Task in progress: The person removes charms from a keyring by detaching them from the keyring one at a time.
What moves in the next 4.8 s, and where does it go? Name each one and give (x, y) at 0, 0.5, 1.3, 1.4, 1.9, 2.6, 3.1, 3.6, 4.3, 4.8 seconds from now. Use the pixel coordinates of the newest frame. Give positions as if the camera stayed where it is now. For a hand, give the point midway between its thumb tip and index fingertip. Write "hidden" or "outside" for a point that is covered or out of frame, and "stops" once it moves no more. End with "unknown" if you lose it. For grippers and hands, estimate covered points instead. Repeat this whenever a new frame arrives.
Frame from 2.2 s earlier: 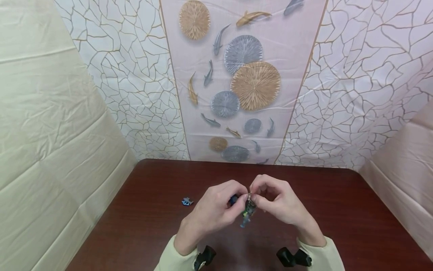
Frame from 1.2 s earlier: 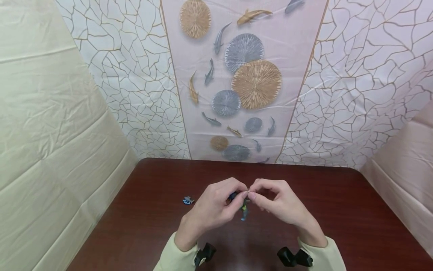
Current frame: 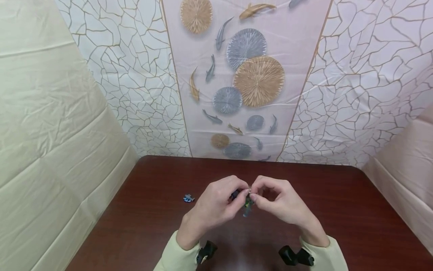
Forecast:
blue fish charm: (235, 194) (235, 194) (234, 194) (234, 194) (232, 191) (233, 193) (224, 186) (212, 182) (211, 198) (203, 205)
left hand: (252, 191) (252, 192) (251, 191) (251, 191) (249, 189) (250, 191) (240, 184) (228, 181) (220, 190) (211, 197)

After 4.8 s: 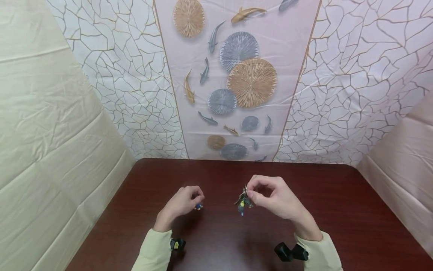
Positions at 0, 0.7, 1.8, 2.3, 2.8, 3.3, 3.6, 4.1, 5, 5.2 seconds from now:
left hand: (208, 198) (205, 202) (208, 194) (215, 190) (226, 195) (240, 203) (246, 202) (250, 199) (249, 195) (249, 195)

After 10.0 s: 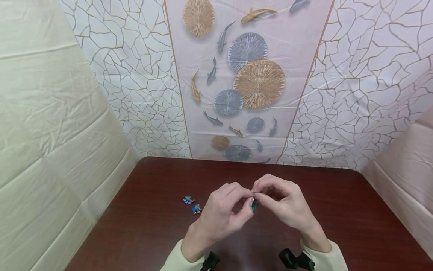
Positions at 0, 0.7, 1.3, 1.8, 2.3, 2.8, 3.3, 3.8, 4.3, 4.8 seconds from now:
left hand: (257, 198) (252, 199) (250, 193) (251, 193) (252, 195) (250, 193) stops

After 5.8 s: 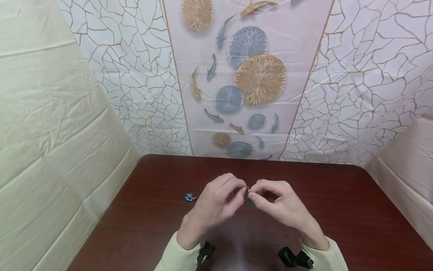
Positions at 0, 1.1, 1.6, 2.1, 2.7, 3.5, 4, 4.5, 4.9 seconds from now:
yellow and light blue charm: hidden hidden hidden (227, 201) (220, 200) (211, 213) (209, 219) (208, 219) (206, 217)
left hand: (249, 189) (250, 190) (245, 187) (237, 185) (230, 187) (219, 201) (217, 207) (216, 208) (216, 201)

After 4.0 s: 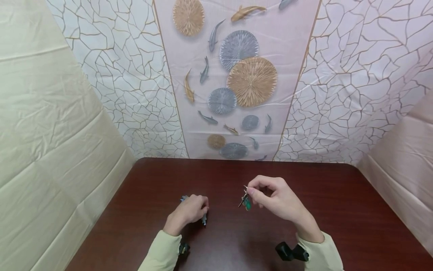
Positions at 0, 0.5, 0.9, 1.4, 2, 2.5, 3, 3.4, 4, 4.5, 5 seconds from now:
left hand: (212, 208) (211, 209) (211, 202) (217, 195) (227, 197) (237, 208) (244, 206) (245, 200) (246, 196) (243, 194) (244, 191)

